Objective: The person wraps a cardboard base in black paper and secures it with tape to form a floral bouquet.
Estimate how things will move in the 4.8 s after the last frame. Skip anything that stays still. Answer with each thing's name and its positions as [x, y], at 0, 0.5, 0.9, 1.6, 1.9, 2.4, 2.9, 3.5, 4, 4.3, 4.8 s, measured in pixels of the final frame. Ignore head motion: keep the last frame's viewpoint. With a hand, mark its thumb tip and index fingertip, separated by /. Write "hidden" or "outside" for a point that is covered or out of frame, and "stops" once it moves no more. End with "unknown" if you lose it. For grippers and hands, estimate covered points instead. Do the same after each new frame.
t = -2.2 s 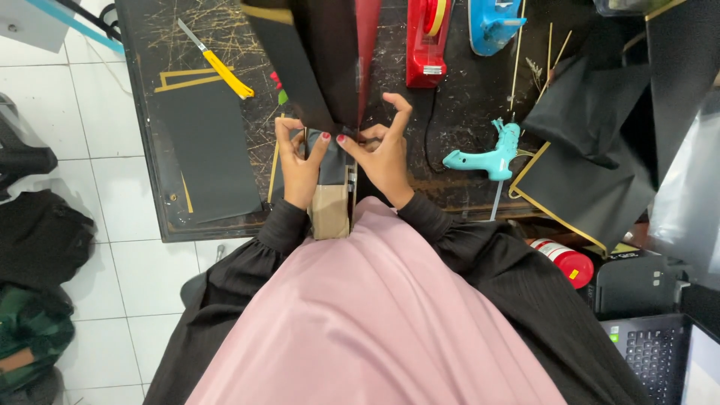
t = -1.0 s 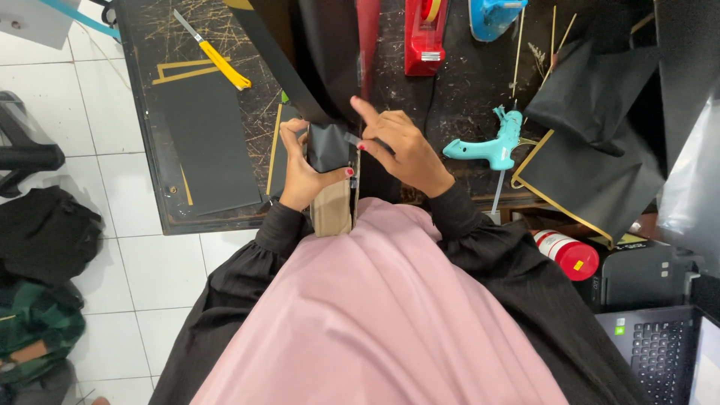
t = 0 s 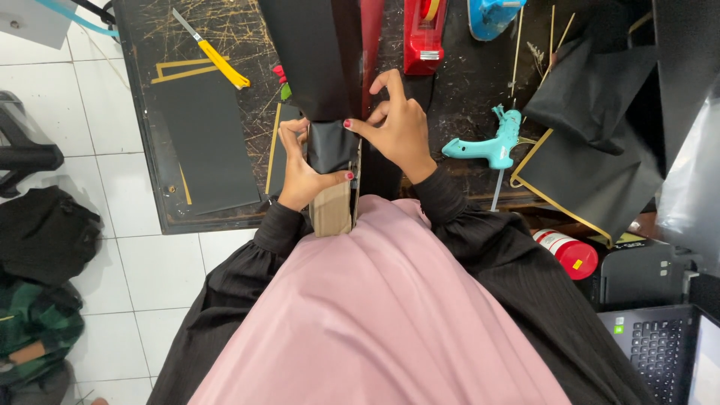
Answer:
flower bouquet with black paper wrap and cardboard base: [328, 101] [329, 101] [327, 100] [324, 97] [322, 87] [316, 83] stops
left hand: [352, 173]/[309, 127] [353, 175]/[305, 128] [349, 174]/[302, 128] [349, 164]/[298, 123] [340, 156]/[323, 108] [337, 110]/[322, 109] [334, 109]/[333, 106] [327, 103]/[333, 104] [329, 102]/[335, 103] [335, 124]/[337, 105] [344, 134]/[340, 103]
right hand: [345, 123]/[377, 95] [346, 125]/[381, 107] [355, 126]/[379, 113] [328, 146]/[369, 107] [322, 149]/[358, 107] [337, 147]/[346, 112] [342, 137]/[360, 109] [346, 113]/[351, 109] [344, 115]/[349, 110] [343, 116]/[349, 112] [348, 112]/[352, 108]

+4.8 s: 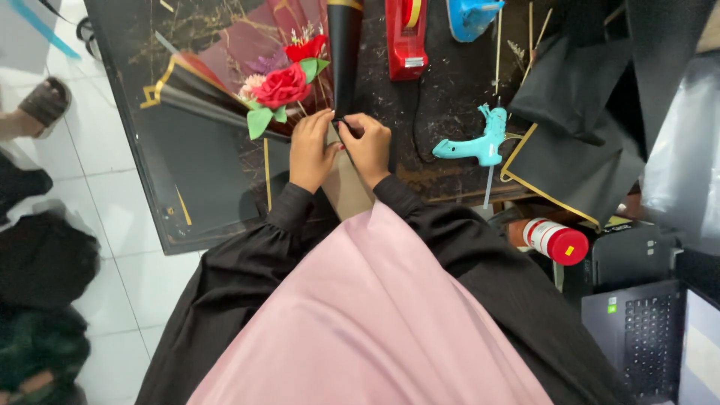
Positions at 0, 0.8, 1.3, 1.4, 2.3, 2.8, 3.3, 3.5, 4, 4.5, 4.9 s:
left hand: [338, 146]/[332, 116] [331, 123]/[337, 119] [330, 121]/[335, 116] [330, 120]/[335, 116] [323, 126]/[328, 109] [323, 128]/[330, 96] [338, 154]/[330, 123] [338, 155]/[331, 124] [336, 153]/[333, 131] stops
right hand: [340, 125]/[344, 121] [335, 129]/[339, 127] [333, 128]/[332, 128] [331, 130]/[332, 130] [332, 125]/[346, 120] [331, 123]/[344, 119] [334, 123]/[343, 119] [334, 123]/[339, 120] [328, 118]/[333, 119] [326, 119]/[341, 115] [331, 121]/[360, 103]

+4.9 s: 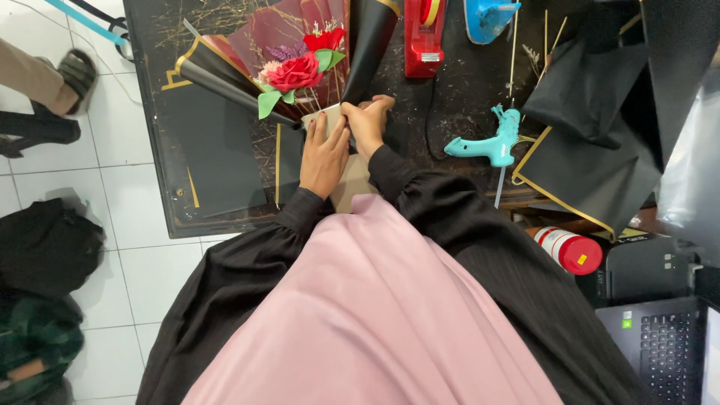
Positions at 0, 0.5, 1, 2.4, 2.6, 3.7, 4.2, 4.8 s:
left hand: [347, 139]/[348, 123] [345, 141]/[347, 123] [346, 141]/[347, 122] [359, 147]/[348, 120] [359, 146]/[348, 122] [360, 148]/[348, 124] [350, 129]/[337, 107] [322, 129]/[305, 92]
right hand: [344, 113]/[374, 97] [347, 108]/[361, 93] [443, 43]/[437, 45] [356, 112]/[347, 67] [353, 103]/[354, 95] [346, 107]/[368, 82] [352, 110]/[364, 107] [323, 151]/[345, 88]

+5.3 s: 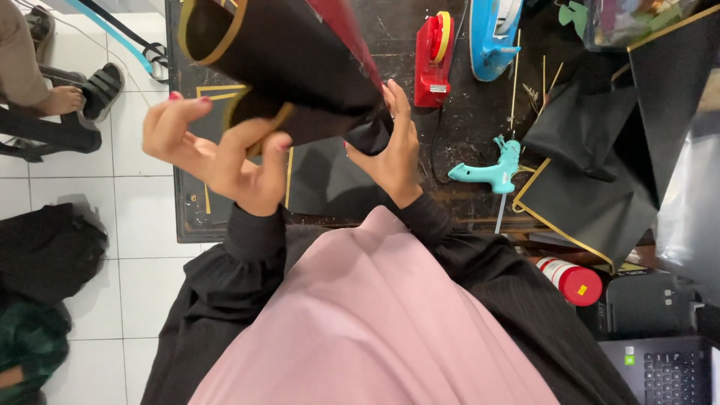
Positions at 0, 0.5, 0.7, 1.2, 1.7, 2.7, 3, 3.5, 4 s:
flower bouquet with black paper wrap and cardboard base: [326, 84] [331, 88] [334, 87] [347, 71] [320, 78] [313, 92] [327, 96] [333, 98] [343, 93]
left hand: [276, 129]/[258, 127] [264, 134]/[245, 110] [267, 101]/[256, 113] [287, 128]/[231, 99] [357, 154]/[327, 126] [336, 161]/[337, 148] [341, 165]/[334, 158] [328, 152]/[336, 145] [321, 146]/[308, 147]
right hand: [347, 140]/[391, 85] [354, 143]/[399, 90] [355, 144]/[401, 91] [363, 145]/[413, 84] [372, 137]/[416, 79] [478, 27]/outside [441, 6]/outside [373, 159]/[406, 78] [362, 181]/[406, 93]

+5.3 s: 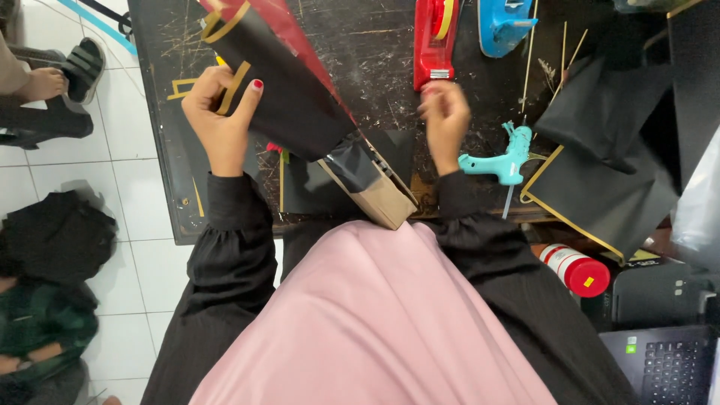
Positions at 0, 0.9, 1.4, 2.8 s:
left hand: [257, 79]/[237, 106] [251, 81]/[227, 107] [249, 79]/[224, 106] [245, 80]/[223, 113]
right hand: [427, 95]/[422, 91] [443, 85]/[443, 94] [355, 111]/[358, 112] [318, 119]/[342, 88]

